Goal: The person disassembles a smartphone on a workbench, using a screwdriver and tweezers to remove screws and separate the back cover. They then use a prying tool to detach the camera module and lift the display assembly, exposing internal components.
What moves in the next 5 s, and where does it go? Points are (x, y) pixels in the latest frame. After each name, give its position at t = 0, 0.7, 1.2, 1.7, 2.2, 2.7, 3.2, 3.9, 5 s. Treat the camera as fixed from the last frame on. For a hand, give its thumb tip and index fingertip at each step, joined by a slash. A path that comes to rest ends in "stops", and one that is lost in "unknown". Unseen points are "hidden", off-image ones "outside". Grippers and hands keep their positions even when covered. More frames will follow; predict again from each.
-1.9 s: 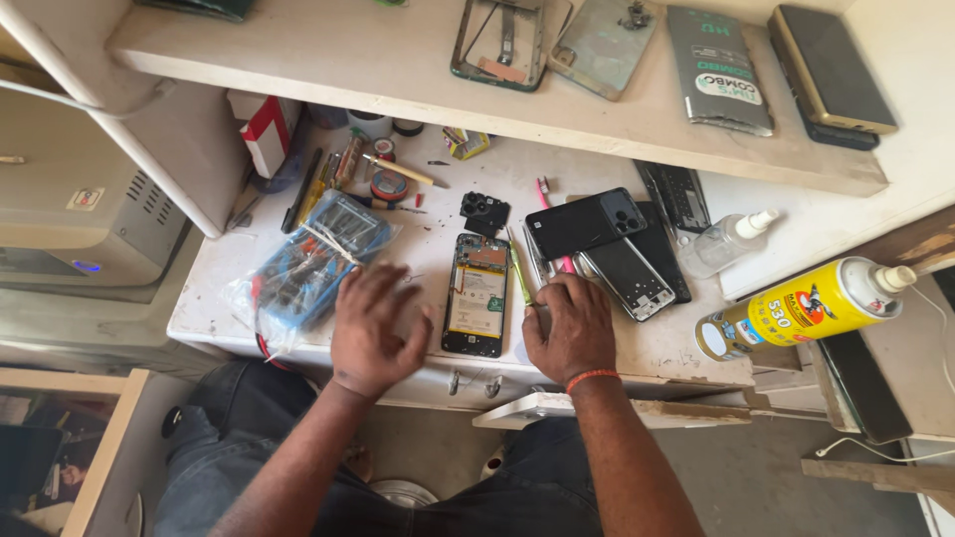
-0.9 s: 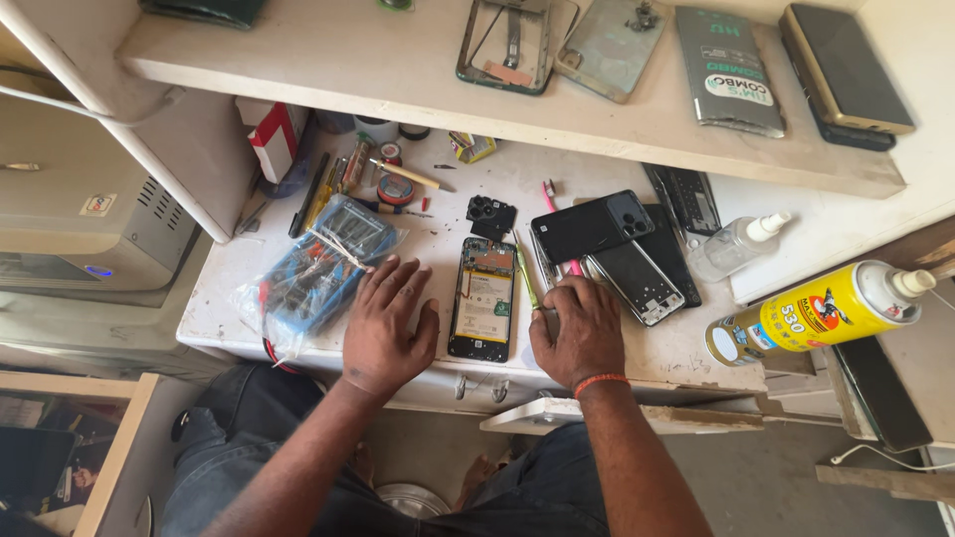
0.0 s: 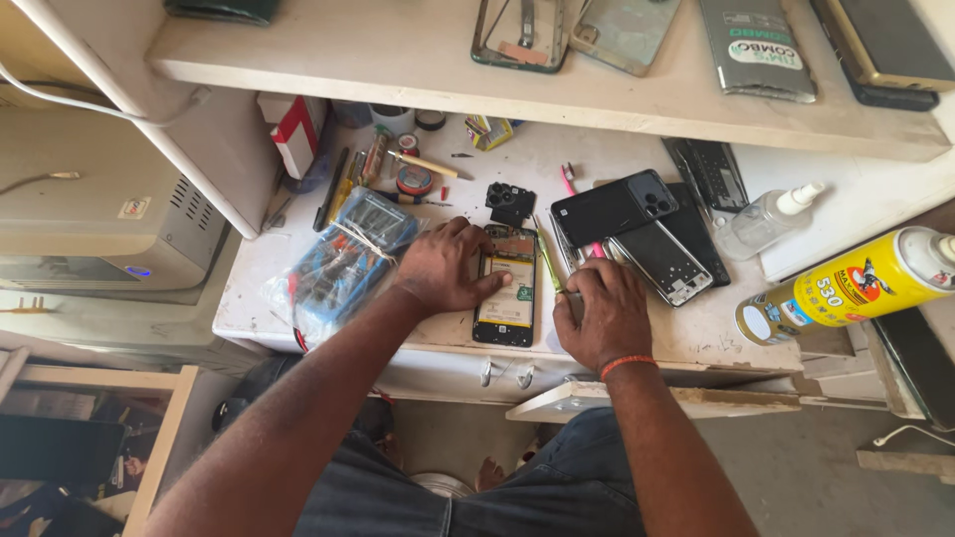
thin antenna cable: hidden hidden hidden (466, 244) (467, 258) (445, 260) (445, 260) (445, 260) hidden
left hand: (508, 280)/(482, 251) (509, 283)/(491, 249) (508, 283)/(484, 258) (477, 262)/(467, 249) (477, 272)/(471, 250) (520, 291)/(513, 290) (520, 284)/(509, 271) (526, 279)/(511, 279) (493, 274)/(493, 249)
right hand: (563, 301)/(573, 290) (563, 299)/(573, 289) (561, 298)/(571, 289) (560, 299)/(571, 290) (561, 299)/(572, 291) (561, 301)/(572, 289) (562, 300)/(572, 280) (534, 296)/(533, 267) (551, 279)/(541, 254)

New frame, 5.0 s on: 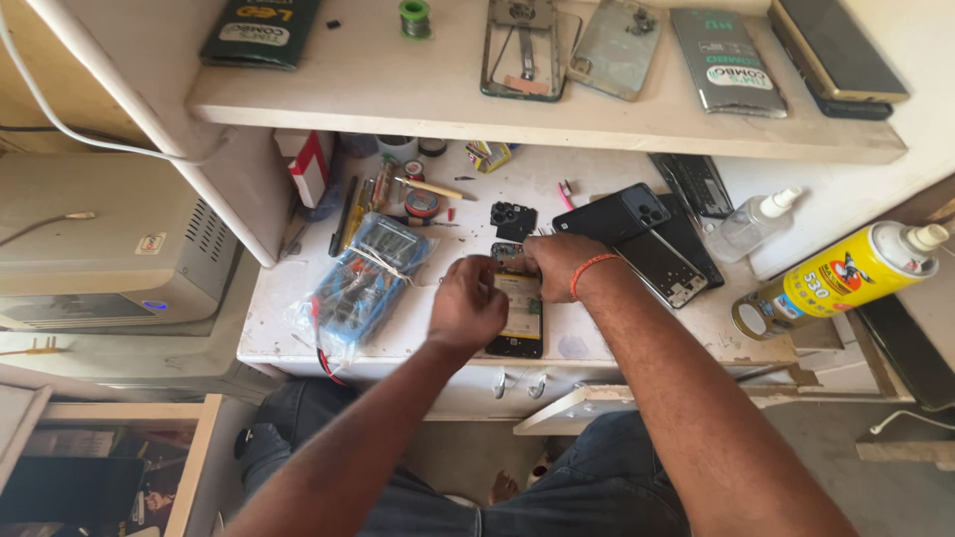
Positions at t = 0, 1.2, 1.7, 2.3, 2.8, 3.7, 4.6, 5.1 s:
white phone battery with yellow edges: (518, 307) (518, 307) (518, 307) (516, 298) (516, 299) (589, 299) (576, 292) (571, 293)
left hand: (494, 291)/(492, 267) (515, 365)/(509, 274) (513, 365)/(521, 267) (511, 363)/(521, 256) (514, 359)/(491, 252) (512, 360)/(495, 260) (493, 317)/(480, 301) (497, 311)/(490, 273)
right hand: (548, 293)/(537, 270) (537, 314)/(544, 313) (538, 316)/(545, 312) (534, 291)/(545, 300) (521, 292)/(536, 264) (597, 287)/(614, 262) (576, 283)/(600, 263) (567, 288)/(597, 265)

